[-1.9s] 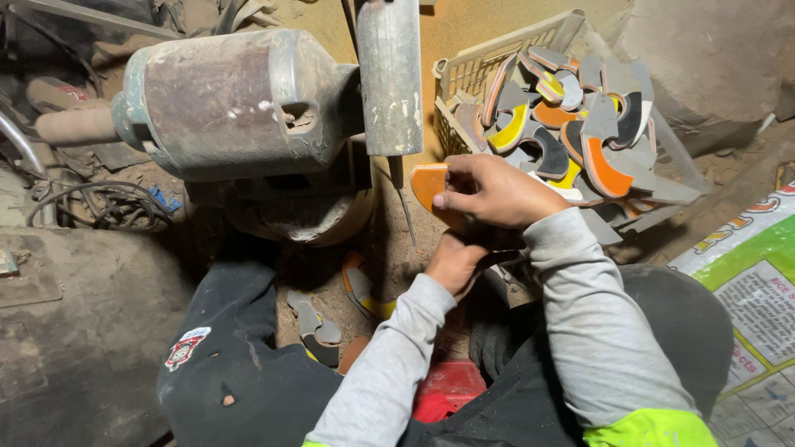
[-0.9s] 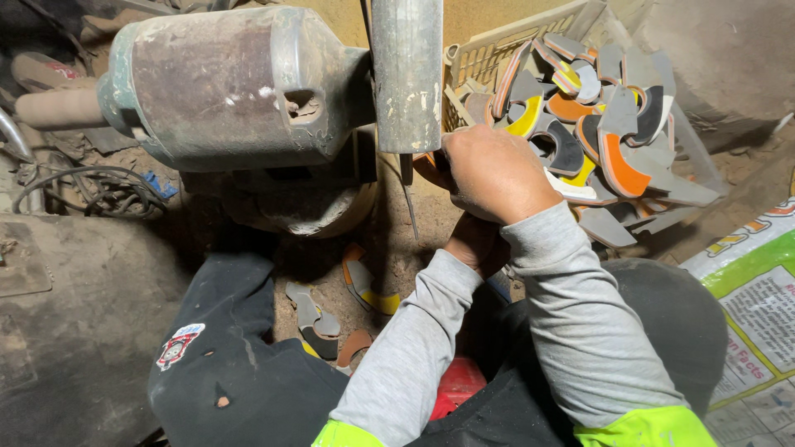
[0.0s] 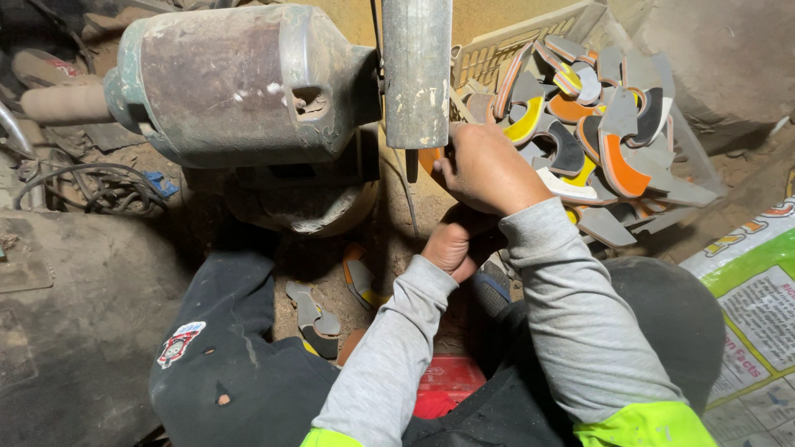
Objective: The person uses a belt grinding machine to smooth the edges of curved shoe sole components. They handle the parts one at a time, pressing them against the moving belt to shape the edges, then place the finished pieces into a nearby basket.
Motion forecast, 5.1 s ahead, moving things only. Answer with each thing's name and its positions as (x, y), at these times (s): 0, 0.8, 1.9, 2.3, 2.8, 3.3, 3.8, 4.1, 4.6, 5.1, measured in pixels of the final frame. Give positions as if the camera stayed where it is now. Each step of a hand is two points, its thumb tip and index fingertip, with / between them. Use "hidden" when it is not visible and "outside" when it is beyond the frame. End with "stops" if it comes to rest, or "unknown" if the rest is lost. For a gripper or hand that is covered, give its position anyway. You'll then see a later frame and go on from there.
curved orange and gray sole piece: (435, 174) (433, 186) (424, 174) (449, 208) (433, 223) (441, 219) (446, 189) (439, 171) (422, 175) (421, 176)
left hand: (489, 216)/(499, 195) (456, 216)/(469, 195) (434, 200)/(448, 181) (495, 236)/(508, 230) (421, 263)/(419, 249) (405, 252)/(405, 225) (444, 244)/(431, 204) (432, 230)/(427, 200) (416, 214)/(412, 201) (415, 210)/(410, 200)
right hand: (441, 164)/(456, 151) (434, 149)/(445, 141) (432, 125)/(447, 127) (437, 184)/(452, 182) (476, 214)/(461, 198) (484, 216)/(463, 195) (477, 191)/(470, 150) (456, 171)/(467, 125) (437, 168)/(451, 129) (435, 166)/(450, 129)

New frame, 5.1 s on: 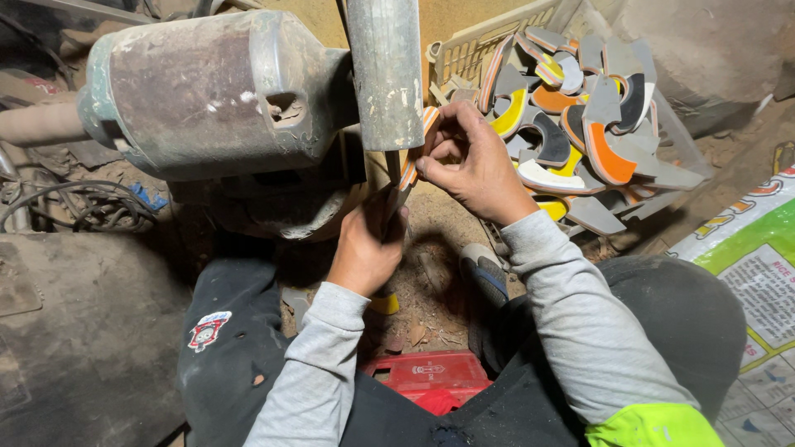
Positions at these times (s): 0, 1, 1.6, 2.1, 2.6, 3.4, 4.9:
curved orange and gray sole piece: (407, 175) (404, 180) (397, 189) (392, 196) (390, 197) (411, 184) (403, 192)
left hand: (404, 210)/(399, 200) (388, 220)/(384, 205) (370, 228)/(378, 210) (362, 227)/(365, 225) (359, 227)/(358, 234) (400, 209)/(396, 195) (371, 201)/(372, 188)
right hand: (421, 164)/(433, 127) (415, 170)/(427, 135) (409, 177)/(423, 146) (404, 186)/(420, 163) (402, 195)/(416, 172) (428, 164)/(441, 125) (442, 157)/(443, 141)

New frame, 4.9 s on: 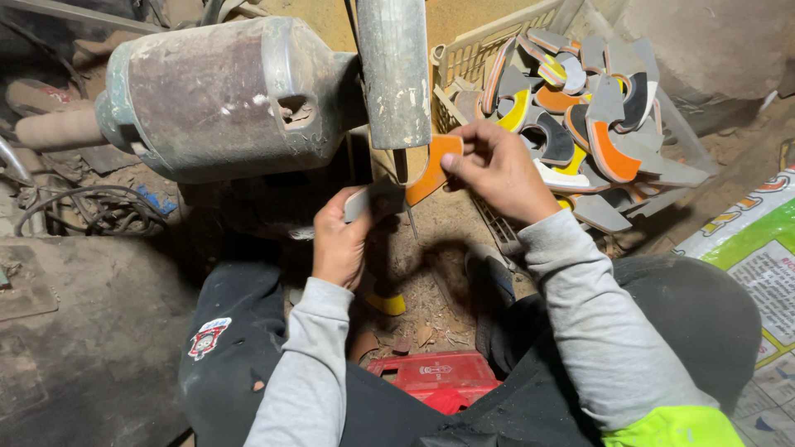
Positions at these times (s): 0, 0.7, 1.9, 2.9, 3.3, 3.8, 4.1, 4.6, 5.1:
curved orange and gray sole piece: (409, 194) (387, 210) (378, 225) (414, 191) (415, 190) (413, 193) (411, 195) (405, 199) (398, 203)
left hand: (377, 203)/(378, 190) (355, 212)/(355, 206) (344, 220)/(343, 212) (390, 194)/(397, 187) (390, 190)/(398, 186) (387, 190)/(395, 185) (383, 191)/(391, 190) (378, 191)/(385, 190) (372, 194)/(376, 190)
right hand: (447, 158)/(448, 142) (424, 181)/(429, 164) (416, 207)/(420, 195) (438, 146)/(454, 155) (442, 144)/(458, 157) (435, 145)/(456, 159) (429, 145)/(451, 162) (429, 155)/(445, 168) (424, 161)/(435, 174)

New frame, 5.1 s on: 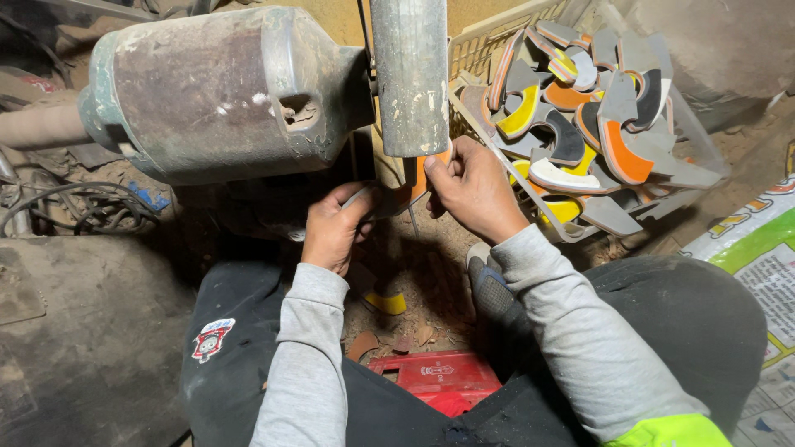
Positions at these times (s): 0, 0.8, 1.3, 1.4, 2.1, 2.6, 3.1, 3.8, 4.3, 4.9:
curved orange and gray sole piece: (400, 201) (393, 205) (381, 221) (382, 220) (420, 191) (419, 188) (417, 191) (407, 197) (396, 205) (382, 219)
left hand: (373, 192)/(377, 187) (365, 198)/(369, 193) (348, 210)/(343, 195) (353, 211)/(352, 202) (385, 196)/(394, 189) (388, 191)/(397, 187) (383, 191)/(395, 186) (368, 195)/(379, 191) (360, 198)/(369, 196) (347, 205)/(351, 206)
right hand: (428, 159)/(439, 171) (421, 175)/(435, 185) (421, 219)/(418, 225) (428, 216)/(426, 219) (457, 133)/(470, 137) (452, 125)/(470, 131) (453, 127)/(468, 133) (442, 147)/(456, 151) (435, 164)/(448, 168) (425, 198)/(445, 198)

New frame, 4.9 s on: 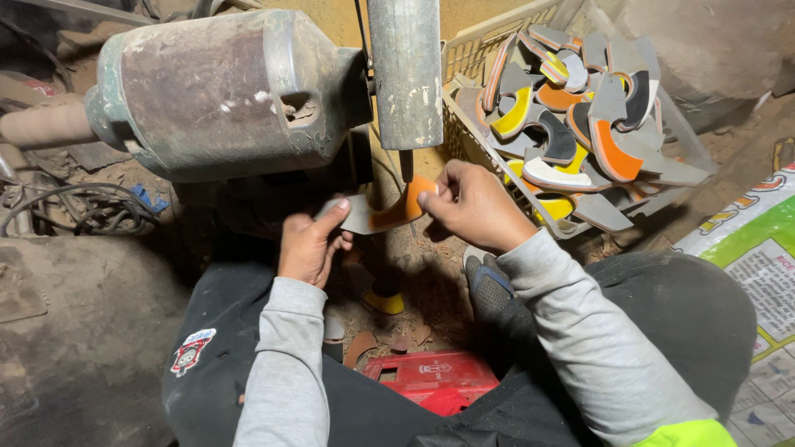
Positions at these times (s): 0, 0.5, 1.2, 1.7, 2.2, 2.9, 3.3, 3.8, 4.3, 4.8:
curved orange and gray sole piece: (380, 219) (396, 202) (386, 214) (381, 213) (417, 189) (387, 206) (376, 217) (402, 203) (386, 204) (384, 209)
left hand: (345, 205)/(349, 206) (360, 198)/(360, 187) (353, 208)/(361, 197) (350, 208)/(339, 191) (383, 205)/(390, 191) (349, 203)/(358, 201) (343, 218)/(337, 202) (365, 203)/(365, 190) (347, 196)/(354, 193) (353, 214)/(349, 200)
right hand: (422, 198)/(441, 198) (438, 169)/(450, 174) (430, 186)/(444, 184) (433, 219)/(443, 204) (457, 140)/(470, 133) (431, 178)/(441, 173) (430, 217)/(435, 204) (448, 173)/(454, 161) (432, 175)/(439, 166) (435, 194)/(441, 184)

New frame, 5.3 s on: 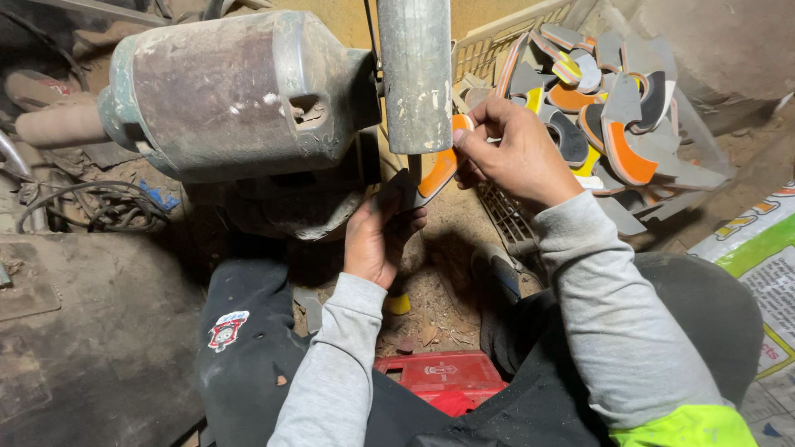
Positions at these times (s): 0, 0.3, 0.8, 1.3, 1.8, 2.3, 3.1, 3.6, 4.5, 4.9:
curved orange and gray sole piece: (422, 189) (421, 190) (410, 201) (399, 207) (392, 216) (371, 222) (398, 207) (404, 192) (418, 211) (420, 195)
left hand: (386, 197)/(399, 184) (386, 197)/(399, 184) (375, 199)/(383, 188) (367, 206)/(372, 194) (362, 211)/(370, 204) (339, 210)/(336, 196) (370, 239)/(361, 215) (368, 194)/(374, 180) (401, 256)/(396, 239) (411, 229)/(407, 209)
right hand: (457, 136)/(468, 137) (455, 134)/(467, 135) (442, 151)/(453, 150) (435, 169)/(446, 168) (430, 184)/(447, 181) (430, 229)/(439, 222) (462, 208)/(464, 188) (455, 161)/(466, 155) (462, 185)/(456, 158) (440, 175)/(448, 138)

